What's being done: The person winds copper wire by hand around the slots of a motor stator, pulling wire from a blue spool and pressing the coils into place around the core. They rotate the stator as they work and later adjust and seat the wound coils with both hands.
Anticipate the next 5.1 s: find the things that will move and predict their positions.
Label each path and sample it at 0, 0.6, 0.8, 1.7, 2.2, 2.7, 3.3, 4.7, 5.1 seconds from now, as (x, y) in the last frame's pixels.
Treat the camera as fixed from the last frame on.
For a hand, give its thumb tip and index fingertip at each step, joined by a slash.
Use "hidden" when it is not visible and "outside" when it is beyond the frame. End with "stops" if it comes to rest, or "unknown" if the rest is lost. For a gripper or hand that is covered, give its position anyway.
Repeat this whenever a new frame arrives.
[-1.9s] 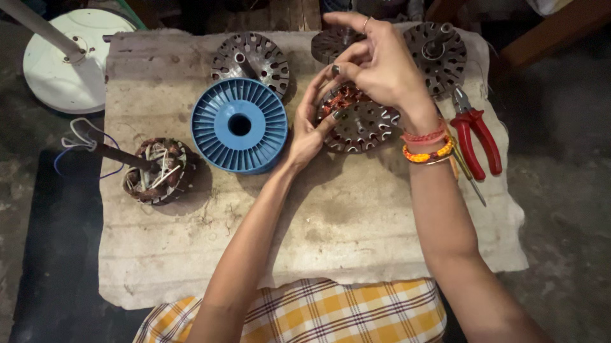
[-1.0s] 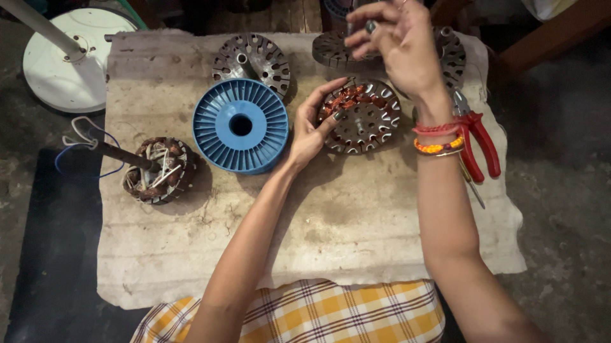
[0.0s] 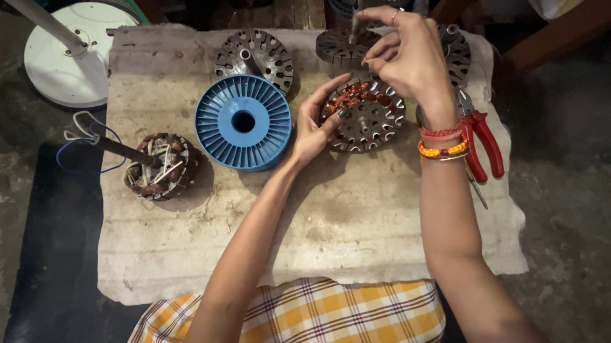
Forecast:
thin copper wire strand: (368, 72) (358, 60) (351, 59) (341, 87) (375, 63) (370, 65) (365, 67) (344, 86) (350, 76)
right hand: (374, 60)/(362, 16) (371, 41)/(363, 2) (367, 22)/outside (346, 78)/(327, 28) (390, 39)/outside (386, 49)/outside (374, 49)/outside (349, 75)/(329, 30) (358, 63)/(344, 16)

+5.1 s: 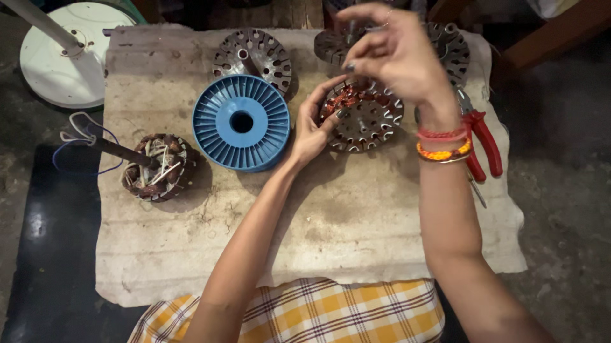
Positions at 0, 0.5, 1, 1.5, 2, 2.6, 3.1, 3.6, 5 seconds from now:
thin copper wire strand: (347, 76) (363, 59) (364, 68) (346, 63) (341, 93) (347, 92) (371, 67) (365, 61) (366, 68)
right hand: (356, 63)/(341, 16) (375, 37)/outside (369, 49)/(368, 4) (353, 33)/outside (342, 85)/(336, 17) (355, 82)/(333, 32) (381, 53)/(372, 4) (378, 43)/(376, 1) (381, 53)/(377, 1)

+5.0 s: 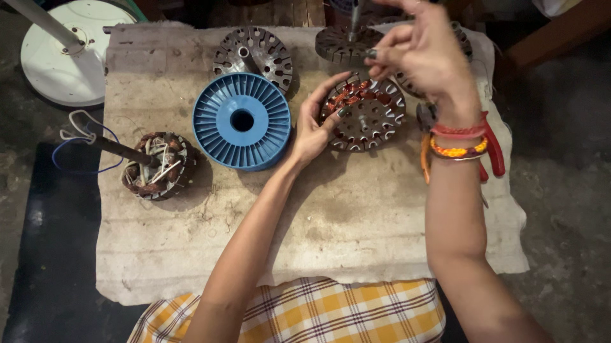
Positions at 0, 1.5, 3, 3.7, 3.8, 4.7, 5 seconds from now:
thin copper wire strand: (368, 67) (366, 73) (365, 71) (361, 57) (354, 53) (342, 57) (336, 61)
right hand: (383, 51)/outside (376, 66)/(384, 2) (372, 60)/(380, 1) (369, 30)/outside (367, 20)/(374, 5) (347, 30)/(353, 4) (338, 37)/(339, 8)

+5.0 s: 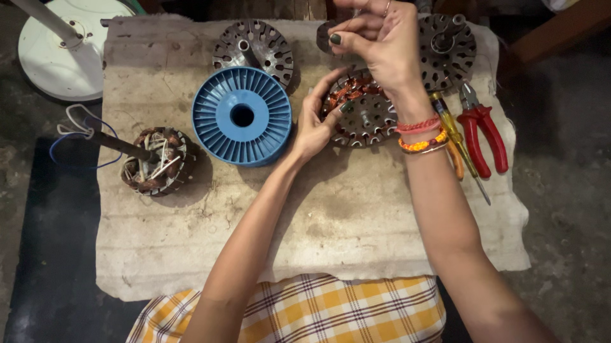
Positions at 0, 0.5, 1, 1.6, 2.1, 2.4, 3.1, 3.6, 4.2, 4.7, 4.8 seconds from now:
thin copper wire strand: (337, 55) (351, 48) (370, 47) (370, 69) (352, 53) (350, 47) (347, 88) (381, 67) (373, 48) (354, 48) (351, 48)
left hand: (344, 112)/(346, 69) (342, 113)/(346, 71) (339, 117)/(349, 69) (340, 115)/(351, 69) (338, 115)/(335, 60) (340, 116)/(349, 70) stops
right hand: (339, 31)/(340, 1) (361, 19)/outside (380, 18)/(375, 0) (377, 56)/(370, 42) (357, 29)/(349, 21) (357, 12)/(359, 0) (358, 76)/(339, 40) (389, 55)/(376, 21) (380, 21)/(382, 3) (359, 27)/outside (354, 27)/(349, 1)

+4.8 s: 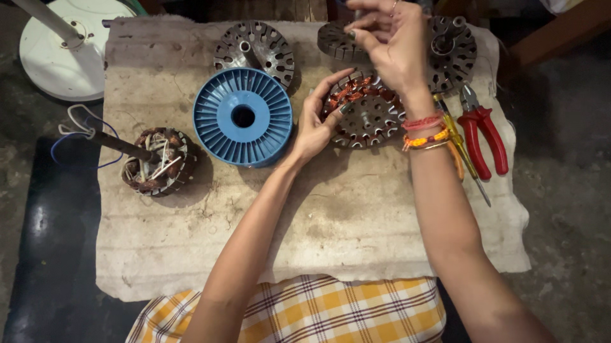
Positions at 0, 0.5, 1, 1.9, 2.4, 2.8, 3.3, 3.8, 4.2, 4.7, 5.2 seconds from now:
thin copper wire strand: (351, 50) (353, 49) (353, 70) (353, 83) (387, 40) (373, 70) (367, 77) (358, 62) (351, 48) (348, 77) (339, 79)
right hand: (354, 29)/(350, 3) (357, 29)/outside (365, 61)/outside (358, 69)/(343, 13) (411, 17)/(414, 22) (379, 64)/outside (375, 72)/(357, 21) (363, 49)/(354, 6) (360, 23)/outside (354, 62)/(346, 24) (342, 68)/(327, 36)

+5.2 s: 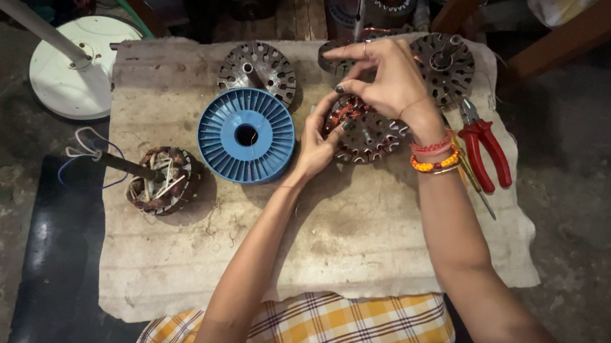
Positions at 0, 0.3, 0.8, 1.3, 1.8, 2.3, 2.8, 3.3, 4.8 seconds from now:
thin copper wire strand: (340, 94) (348, 85) (384, 59) (373, 94) (361, 77) (359, 78) (360, 109) (359, 95) (357, 105)
right hand: (343, 83)/(327, 53) (358, 75)/(339, 42) (393, 41)/(388, 6) (381, 89)/(363, 54) (366, 63)/(358, 36) (365, 62)/(359, 30) (359, 115)/(338, 50) (369, 85)/(344, 48) (358, 108)/(335, 45)

